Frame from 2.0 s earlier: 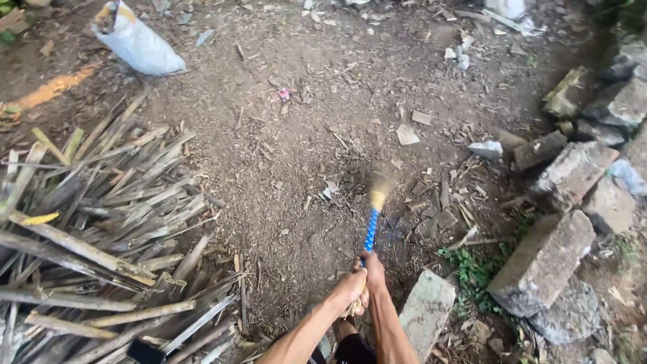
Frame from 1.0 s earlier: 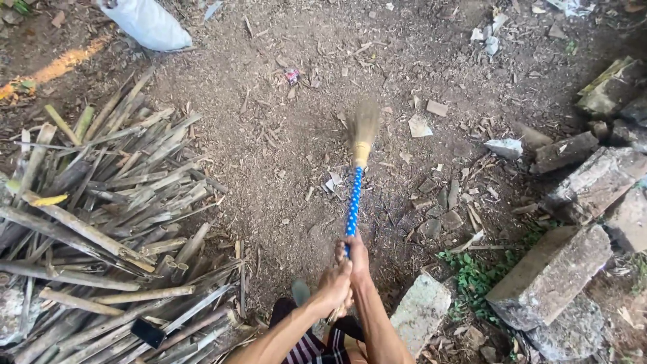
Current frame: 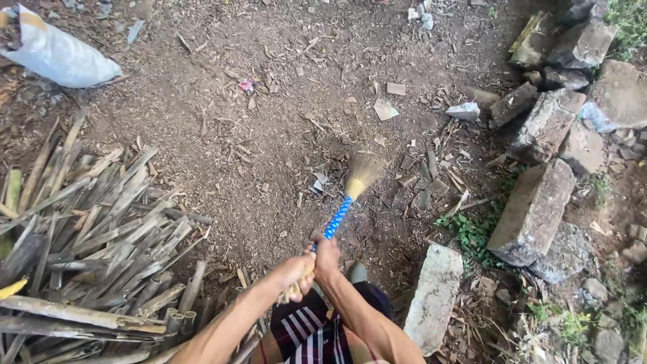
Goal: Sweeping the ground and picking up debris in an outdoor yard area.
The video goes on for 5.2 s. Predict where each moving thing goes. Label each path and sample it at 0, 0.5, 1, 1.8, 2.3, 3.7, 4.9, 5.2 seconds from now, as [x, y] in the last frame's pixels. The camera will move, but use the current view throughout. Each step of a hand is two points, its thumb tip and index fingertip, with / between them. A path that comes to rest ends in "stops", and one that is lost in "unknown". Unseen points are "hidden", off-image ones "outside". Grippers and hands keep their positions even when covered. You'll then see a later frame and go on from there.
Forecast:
straw broom with blue dotted handle: [341, 212] [328, 180] [327, 188] [356, 163] [372, 118] [413, 106] [427, 75] [475, 72]
left hand: [314, 254]/[311, 273] [322, 249]/[328, 266] [324, 237]/[326, 256] [348, 204]/[348, 221] [369, 179]/[375, 197] [418, 156]/[422, 172] [420, 130]/[425, 145] [454, 118]/[453, 133]
right hand: [314, 237]/[319, 236] [319, 225]/[323, 218] [323, 219]/[322, 217] [343, 192]/[344, 192] [363, 166]/[365, 154] [402, 145]/[406, 136] [414, 120]/[419, 110] [454, 110]/[460, 103]

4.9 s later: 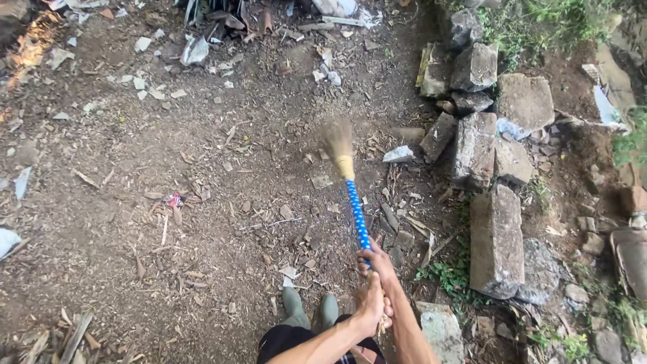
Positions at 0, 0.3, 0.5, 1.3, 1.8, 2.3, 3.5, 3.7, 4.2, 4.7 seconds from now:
straw broom with blue dotted handle: [356, 204] [402, 190] [413, 179] [433, 154] [424, 140] [372, 151] [361, 107] [362, 110] [325, 109] [408, 84]
left hand: [371, 274]/[383, 294] [401, 251]/[406, 271] [409, 228]/[411, 247] [423, 197]/[429, 213] [440, 197]/[452, 213] [406, 194]/[417, 207] [376, 158]/[386, 179] [357, 154]/[358, 163] [378, 152]/[363, 146] [423, 115]/[410, 110]
right hand: [361, 253]/[361, 236] [395, 230]/[399, 218] [400, 214]/[403, 210] [414, 188]/[416, 185] [425, 181]/[422, 171] [378, 187]/[376, 181] [368, 143]/[367, 141] [362, 135]/[367, 137] [349, 142]/[342, 134] [403, 108]/[404, 108]

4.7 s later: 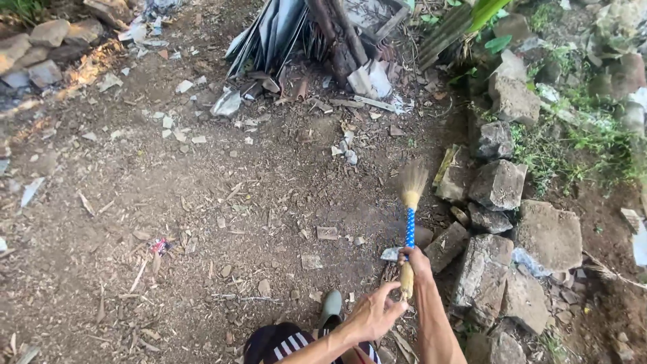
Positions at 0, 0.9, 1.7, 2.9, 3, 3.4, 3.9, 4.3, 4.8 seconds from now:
straw broom with blue dotted handle: [410, 223] [389, 193] [390, 205] [354, 181] [368, 172] [399, 146] [380, 143] [407, 130] [389, 114]
left hand: [404, 306]/[396, 283] [433, 255]/[421, 248] [422, 261]/[409, 256] [403, 252]/[394, 251] [407, 237]/[395, 231] [415, 194]/[415, 212] [441, 188]/[440, 205] [426, 171]/[425, 183] [439, 156]/[441, 171]
right hand: [400, 249]/[401, 248] [396, 216]/[392, 218] [396, 232]/[395, 236] [371, 218]/[368, 209] [382, 210]/[380, 202] [398, 182]/[400, 177] [400, 176]/[390, 169] [400, 159]/[399, 156] [401, 148]/[396, 142]

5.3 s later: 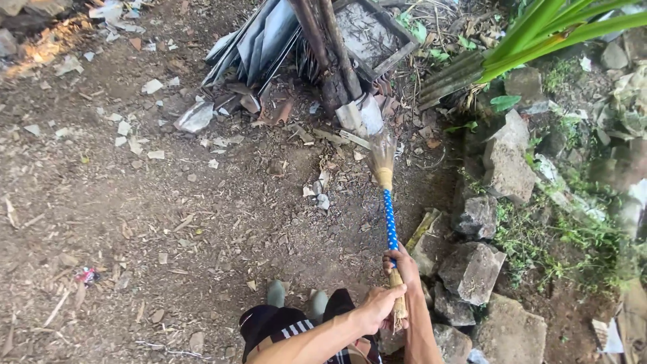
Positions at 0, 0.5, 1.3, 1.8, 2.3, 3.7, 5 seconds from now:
straw broom with blue dotted handle: [389, 213] [433, 181] [421, 149] [409, 157] [381, 165] [314, 166] [252, 198]
left hand: [403, 284]/[405, 299] [435, 224]/[443, 242] [428, 191]/[444, 204] [432, 210]/[450, 226] [416, 209]/[436, 222] [351, 193]/[369, 204] [276, 229]/[290, 237]
right hand: [388, 251]/[389, 239] [427, 210]/[428, 207] [420, 182]/[417, 179] [425, 197]/[420, 182] [405, 202]/[399, 195] [348, 198]/[339, 184] [268, 222]/[267, 223]

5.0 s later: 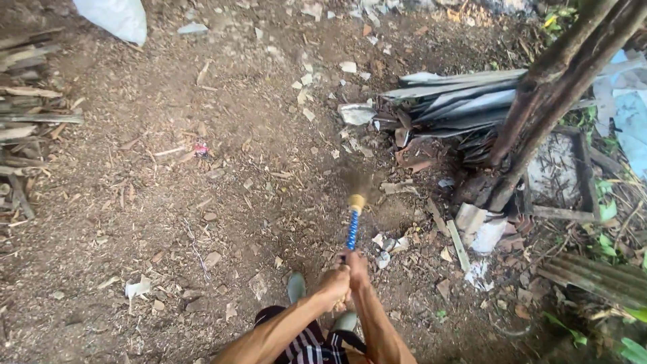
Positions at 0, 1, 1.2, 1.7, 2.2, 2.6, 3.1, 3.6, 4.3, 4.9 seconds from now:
straw broom with blue dotted handle: [354, 225] [302, 191] [319, 199] [276, 195] [311, 181] [324, 202] [315, 149] [322, 171] [252, 242] [211, 237]
left hand: [350, 267]/[354, 284] [306, 266]/[306, 277] [295, 264]/[298, 272] [304, 244]/[300, 231] [386, 224]/[369, 234] [396, 211]/[379, 216] [391, 197]/[368, 190] [394, 172]/[369, 168] [327, 201]/[311, 208] [298, 222]/[279, 227]
right hand: [345, 251]/[344, 250] [296, 230]/[300, 230] [298, 228]/[298, 230] [288, 217]/[283, 223] [339, 203]/[341, 205] [365, 204]/[360, 197] [352, 170]/[346, 166] [353, 172]/[347, 166] [293, 229]/[288, 227] [261, 230]/[256, 226]

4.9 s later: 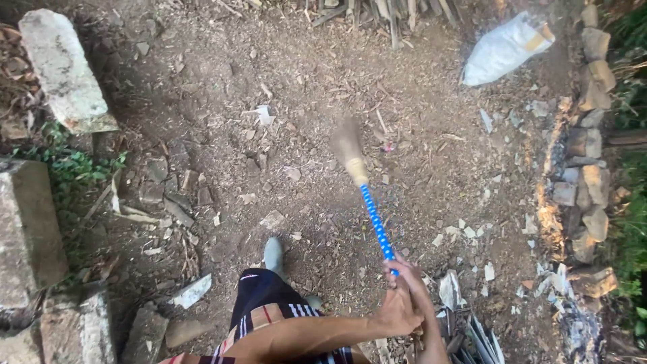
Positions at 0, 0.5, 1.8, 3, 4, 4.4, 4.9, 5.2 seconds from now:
straw broom with blue dotted handle: [373, 213] [416, 204] [416, 185] [443, 168] [402, 121] [357, 84] [388, 95] [368, 81]
left hand: [417, 308]/[401, 284] [416, 280]/[401, 262] [446, 264]/[444, 267] [443, 223]/[435, 227] [410, 182]/[401, 191] [387, 160]/[383, 167] [393, 153]/[379, 161] [391, 159]/[381, 162]
right hand: [388, 261]/[387, 252] [402, 241]/[402, 239] [423, 221]/[423, 219] [423, 192]/[424, 194] [392, 154]/[393, 155] [364, 120]/[362, 116] [377, 127]/[379, 130] [372, 111]/[374, 111]

